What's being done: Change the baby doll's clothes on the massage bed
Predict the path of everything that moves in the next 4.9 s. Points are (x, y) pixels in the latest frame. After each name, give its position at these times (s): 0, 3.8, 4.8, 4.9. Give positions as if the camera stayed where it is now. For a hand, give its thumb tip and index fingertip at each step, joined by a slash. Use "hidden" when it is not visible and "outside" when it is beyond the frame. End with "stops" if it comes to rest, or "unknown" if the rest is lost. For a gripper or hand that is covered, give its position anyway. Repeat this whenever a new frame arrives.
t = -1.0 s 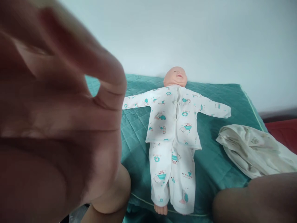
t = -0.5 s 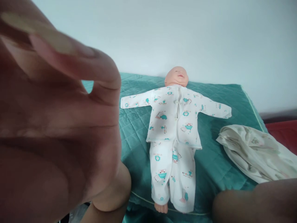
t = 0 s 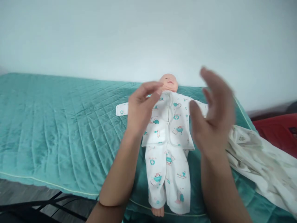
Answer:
white printed baby shirt: (168, 120) (168, 120) (174, 112) (173, 111)

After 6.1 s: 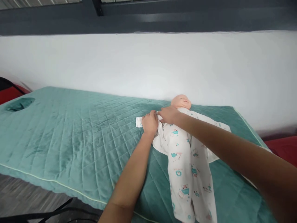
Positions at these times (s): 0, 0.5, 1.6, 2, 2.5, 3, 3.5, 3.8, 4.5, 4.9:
baby doll: (183, 138) (184, 138) (193, 136) (190, 138) (188, 137) (188, 137) (188, 137) (183, 132) (172, 131) (168, 128)
white printed baby shirt: (165, 132) (165, 132) (165, 133) (164, 135) (163, 135) (210, 142) (211, 141) (211, 140) (208, 135) (206, 134)
left hand: (154, 115)/(155, 113) (157, 118)/(157, 111) (151, 122)/(155, 117) (154, 121)/(155, 114) (156, 121)/(156, 112) (162, 124)/(164, 115) (203, 124)/(201, 121) (204, 122)/(202, 118) (197, 121)/(197, 117) (191, 114)/(193, 110)
right hand: (161, 120)/(161, 117) (161, 120)/(161, 116) (171, 118)/(170, 113) (163, 121)/(163, 116) (193, 115)/(190, 110) (204, 120)/(200, 116) (207, 122)/(204, 118) (206, 124)/(204, 118) (209, 120)/(207, 119) (214, 119)/(212, 120)

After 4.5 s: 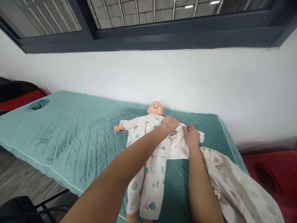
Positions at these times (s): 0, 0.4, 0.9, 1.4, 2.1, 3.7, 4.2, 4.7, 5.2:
white printed baby pants: (148, 170) (148, 170) (148, 170) (148, 170) (148, 170) (148, 170) (148, 170) (148, 170) (149, 157)
left hand: (173, 128)/(175, 123) (165, 120)/(169, 117) (172, 127)/(174, 121) (134, 127)/(137, 125) (137, 131)/(138, 123) (132, 125)/(135, 128) (134, 125)/(136, 128) (133, 125)/(136, 127) (143, 119)/(145, 118)
right hand: (185, 127)/(184, 127) (188, 127)/(188, 127) (197, 128)/(198, 123) (166, 127)/(165, 122) (156, 128)/(159, 121) unknown

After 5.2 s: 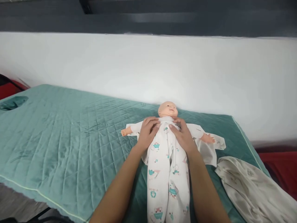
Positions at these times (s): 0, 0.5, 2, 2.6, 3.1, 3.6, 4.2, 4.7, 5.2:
white printed baby pants: (168, 170) (167, 180) (164, 187) (166, 189) (167, 190) (166, 189) (166, 181) (166, 190) (166, 188)
left hand: (159, 126)/(161, 124) (165, 140)/(160, 136) (152, 139)/(139, 145) (152, 158)/(142, 167) (157, 167)/(151, 164) (159, 159)/(152, 158) (157, 166)/(150, 171) (159, 183)/(153, 176) (159, 183)/(152, 180)
right hand: (171, 125)/(174, 123) (167, 129)/(171, 135) (173, 138)/(187, 145) (179, 137)/(187, 148) (193, 156)/(196, 170) (183, 166)/(186, 172) (174, 171)/(182, 167) (180, 196)/(188, 204) (179, 186)/(185, 195)

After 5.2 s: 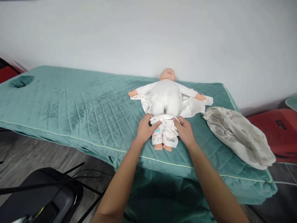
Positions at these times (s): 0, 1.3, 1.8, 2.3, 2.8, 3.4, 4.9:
white printed baby pants: (165, 130) (166, 132) (164, 128) (163, 139) (166, 190) (178, 157) (133, 127)
left hand: (159, 122)/(154, 121) (168, 150)/(161, 129) (162, 142)/(159, 122) (152, 148)/(156, 137) outside/(158, 193) (152, 136)/(148, 138) (152, 108)/(152, 109)
right hand: (173, 119)/(178, 127) (176, 124)/(181, 133) (164, 145)/(168, 131) (164, 147)/(169, 142) outside/(202, 204) unknown

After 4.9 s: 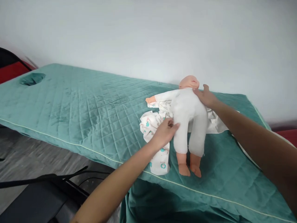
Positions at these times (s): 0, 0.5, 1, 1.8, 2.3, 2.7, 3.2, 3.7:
baby doll: (189, 109) (177, 104) (131, 93) stops
white printed baby shirt: (210, 121) (210, 121) (210, 121) (195, 118) (194, 123) (266, 202) (209, 179) (219, 196)
white printed baby pants: (156, 139) (156, 139) (156, 139) (158, 138) (204, 153) (247, 196) (225, 204) (209, 199)
left hand: (180, 122)/(177, 122) (175, 107)/(175, 107) (118, 93)/(125, 98) (148, 124)/(143, 114) (194, 150)/(205, 141) (230, 169)/(236, 172) (227, 216)/(240, 199) outside/(197, 172)

